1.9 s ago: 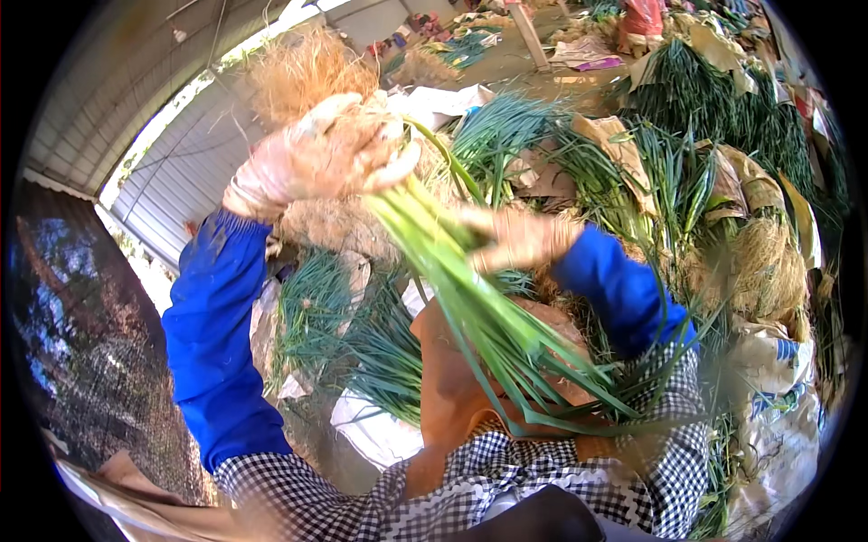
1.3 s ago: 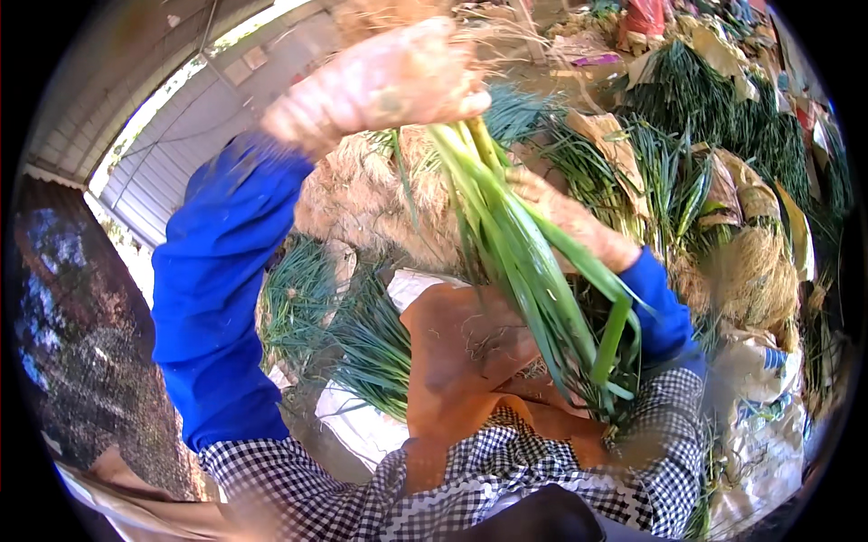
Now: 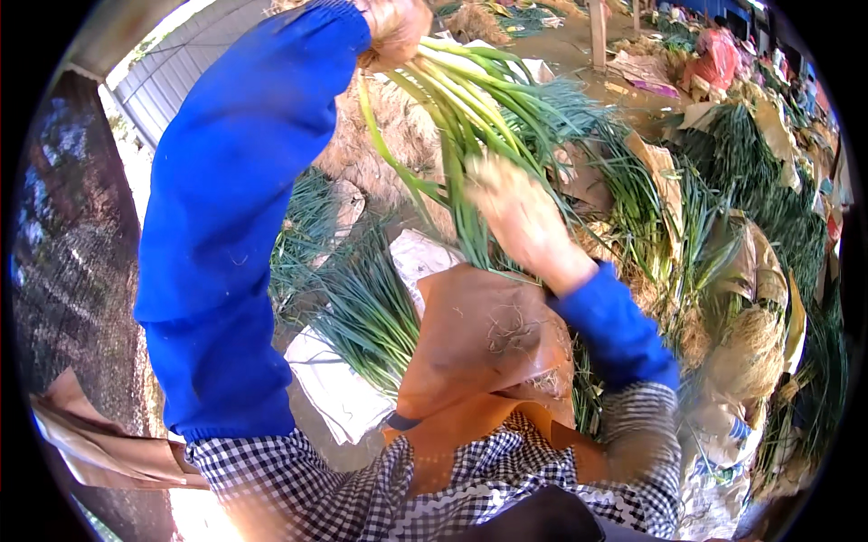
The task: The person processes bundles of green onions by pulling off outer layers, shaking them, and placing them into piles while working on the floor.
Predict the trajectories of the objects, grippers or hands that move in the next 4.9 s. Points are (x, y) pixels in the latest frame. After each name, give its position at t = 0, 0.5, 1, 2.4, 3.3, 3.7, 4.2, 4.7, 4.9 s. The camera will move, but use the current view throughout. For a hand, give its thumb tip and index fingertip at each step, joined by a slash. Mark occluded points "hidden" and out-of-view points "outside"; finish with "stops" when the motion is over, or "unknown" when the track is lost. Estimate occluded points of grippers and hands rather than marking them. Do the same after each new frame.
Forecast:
bunch of green onions: (464, 106) (282, 154) (289, 308) (348, 359) (350, 359) (348, 348) hidden hidden hidden
bunch of green onions: hidden hidden hidden hidden hidden (651, 236) (642, 256) (642, 267) (629, 268)
left hand: (389, 52)/(384, 45) (162, 134)/(163, 132) (305, 362)/(310, 364) (393, 397)/(390, 393) (400, 410)/(400, 408) (370, 392)/(373, 388) (608, 307)/(613, 304) (611, 334)/(618, 331) (602, 329)/(608, 330)
right hand: (499, 208)/(476, 188) (598, 316)/(602, 317) (600, 339)/(603, 341) (644, 391)/(648, 397) (621, 384)/(621, 387) (644, 265)/(662, 269) (646, 291)/(640, 289) (621, 328)/(621, 328) (613, 406)/(613, 410)

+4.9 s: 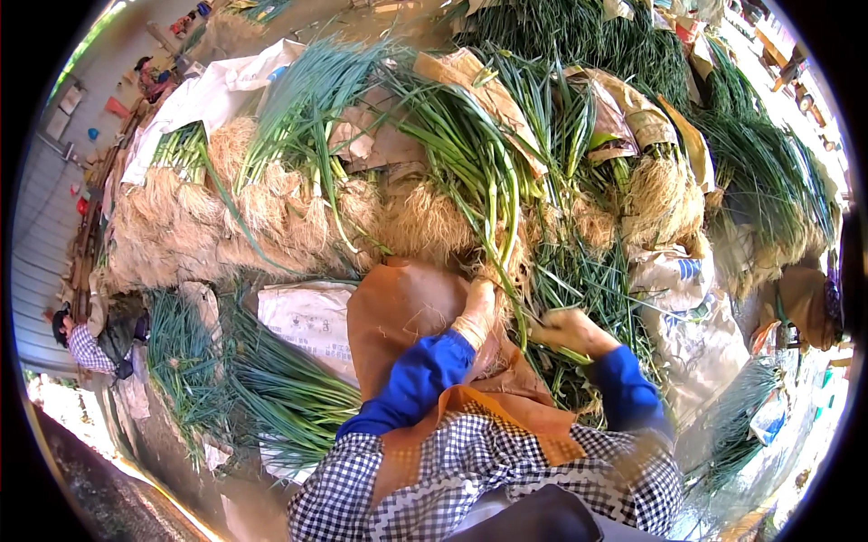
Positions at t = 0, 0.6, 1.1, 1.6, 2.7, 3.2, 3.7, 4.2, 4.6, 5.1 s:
bunch of green onions: (494, 201) (499, 195) (512, 206) (506, 210) (518, 201) (512, 210) (518, 209) (512, 208) (502, 199) (522, 205)
right hand: (553, 340)/(555, 341) (503, 258)/(506, 259) (522, 277)/(535, 275) (546, 314)/(549, 319) (527, 227)/(543, 236) (604, 274)/(601, 298) (528, 239)/(539, 224) (600, 379)/(603, 379) (522, 254)/(522, 253) (520, 249)/(524, 250)

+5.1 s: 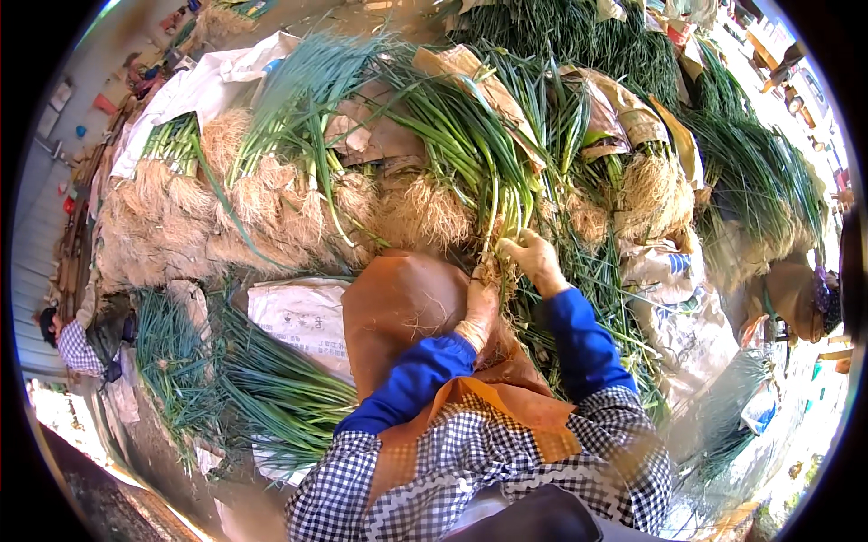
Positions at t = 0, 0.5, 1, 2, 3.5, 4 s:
bunch of green onions: (505, 201) (509, 207) (497, 212) (514, 223) (485, 224) (490, 220)
left hand: (489, 269)/(493, 258) (500, 277)/(509, 267) (498, 272)/(506, 269) (510, 332)/(506, 323) (489, 290)/(495, 283) (488, 294)/(492, 287)
right hand: (505, 244)/(508, 244) (544, 304)/(532, 321) (546, 343)/(554, 331) (510, 289)/(508, 275) (531, 256)/(543, 229) (628, 300)/(624, 305)

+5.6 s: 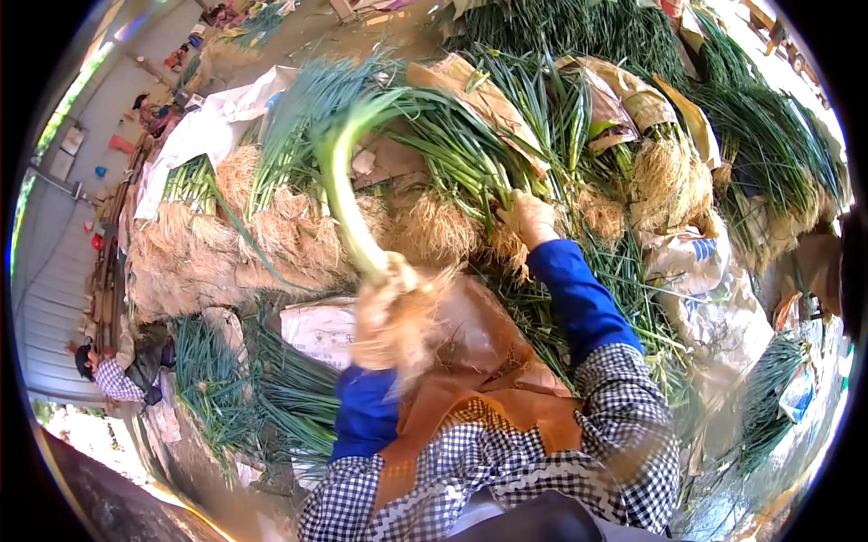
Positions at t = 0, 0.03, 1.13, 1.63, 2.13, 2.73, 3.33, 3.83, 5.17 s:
bunch of green onions: (345, 203) (365, 202) (426, 232) (426, 242) (431, 244) (424, 244) (434, 244) (436, 235) (409, 246)
left hand: (385, 287)/(393, 268) (415, 281)/(420, 264) (504, 288)/(506, 286) (505, 290)/(508, 283) (491, 289)/(496, 282) (475, 289)/(486, 283) (486, 287)/(493, 286) (484, 282)/(489, 283) (471, 300)/(473, 287)
right hand: (501, 220)/(514, 217) (500, 216)/(514, 210) (499, 236)/(504, 248) (555, 282)/(566, 268) (575, 320)/(578, 326) (529, 302)/(525, 318) (503, 332)/(503, 327) (498, 256)/(489, 261) (555, 275)/(541, 269)

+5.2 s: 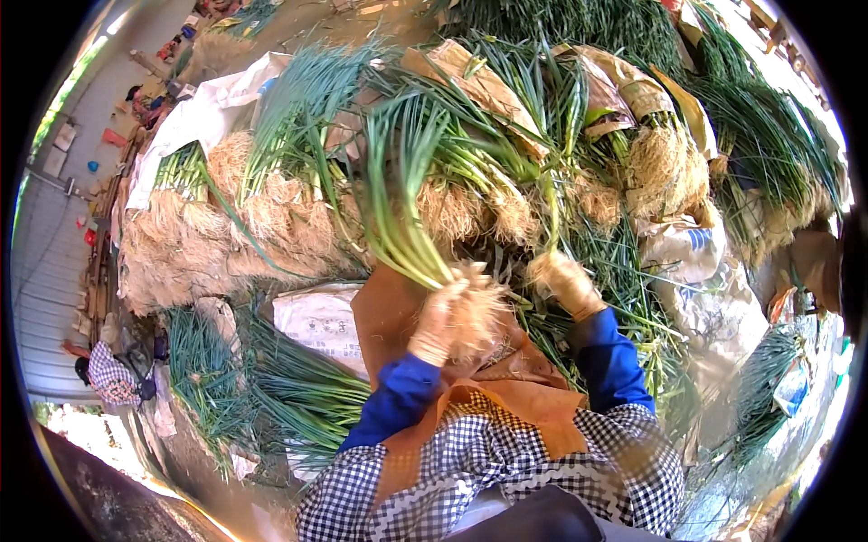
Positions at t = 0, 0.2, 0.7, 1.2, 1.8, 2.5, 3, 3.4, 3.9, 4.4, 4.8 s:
bunch of green onions: (404, 228) (436, 236) (439, 238) (454, 243) (448, 252) (454, 253) (413, 249) (359, 230) (429, 249) (411, 250) (437, 245)
left hand: (467, 283)/(470, 270) (508, 285)/(503, 282) (515, 289)/(510, 287) (523, 295)/(520, 292) (512, 297)/(517, 293) (513, 307)/(527, 305) (471, 291)/(476, 295) (432, 248)/(439, 250) (508, 288)/(509, 282) (478, 275)/(480, 277) (503, 283)/(508, 279)
right hand: (554, 259)/(539, 253) (518, 282)/(506, 273) (521, 230)/(532, 238) (557, 302)/(560, 306) (538, 321)/(540, 324) (535, 308)/(527, 325) (534, 311)/(532, 331) (486, 203)/(504, 199) (492, 260)/(510, 263) (528, 233)/(542, 230) (507, 239)/(509, 236)

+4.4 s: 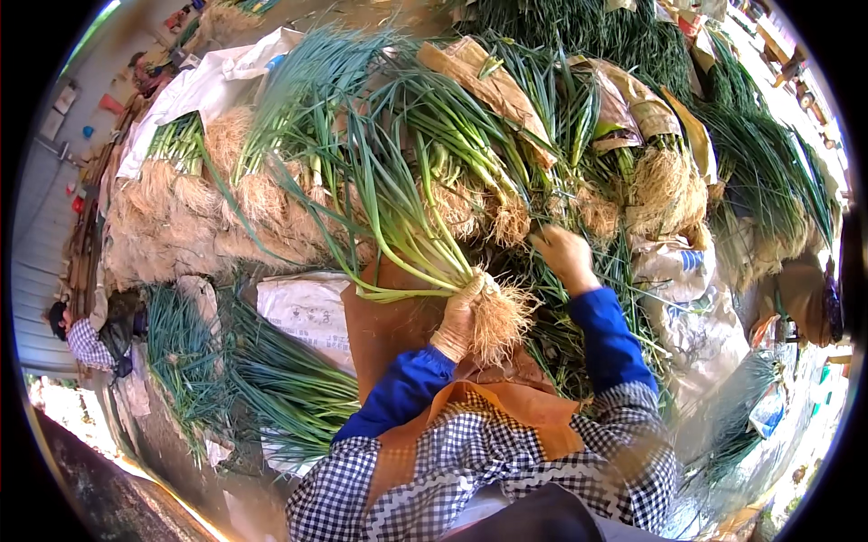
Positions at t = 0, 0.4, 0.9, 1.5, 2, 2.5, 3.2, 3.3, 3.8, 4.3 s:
bunch of green onions: (414, 244) (439, 241) (444, 237) (434, 235) (432, 236) (429, 239) (443, 231) (442, 232) (446, 236) (437, 236)
left hand: (480, 276)/(482, 278) (503, 285)/(507, 282) (498, 282)/(500, 275) (489, 282)/(496, 275) (486, 278)/(501, 278) (479, 284)/(491, 279) (519, 274)/(514, 264) (514, 273)/(510, 264) (512, 274)/(513, 265) (496, 274)/(497, 266)
right hand: (531, 238)/(545, 237) (512, 242)/(512, 239) (584, 307)/(587, 312) (502, 200)/(490, 206) (505, 209)/(484, 226) (487, 273)/(480, 281) (508, 209)/(512, 211) (498, 223)/(504, 224) (614, 362)/(625, 357) (499, 246)/(495, 255)

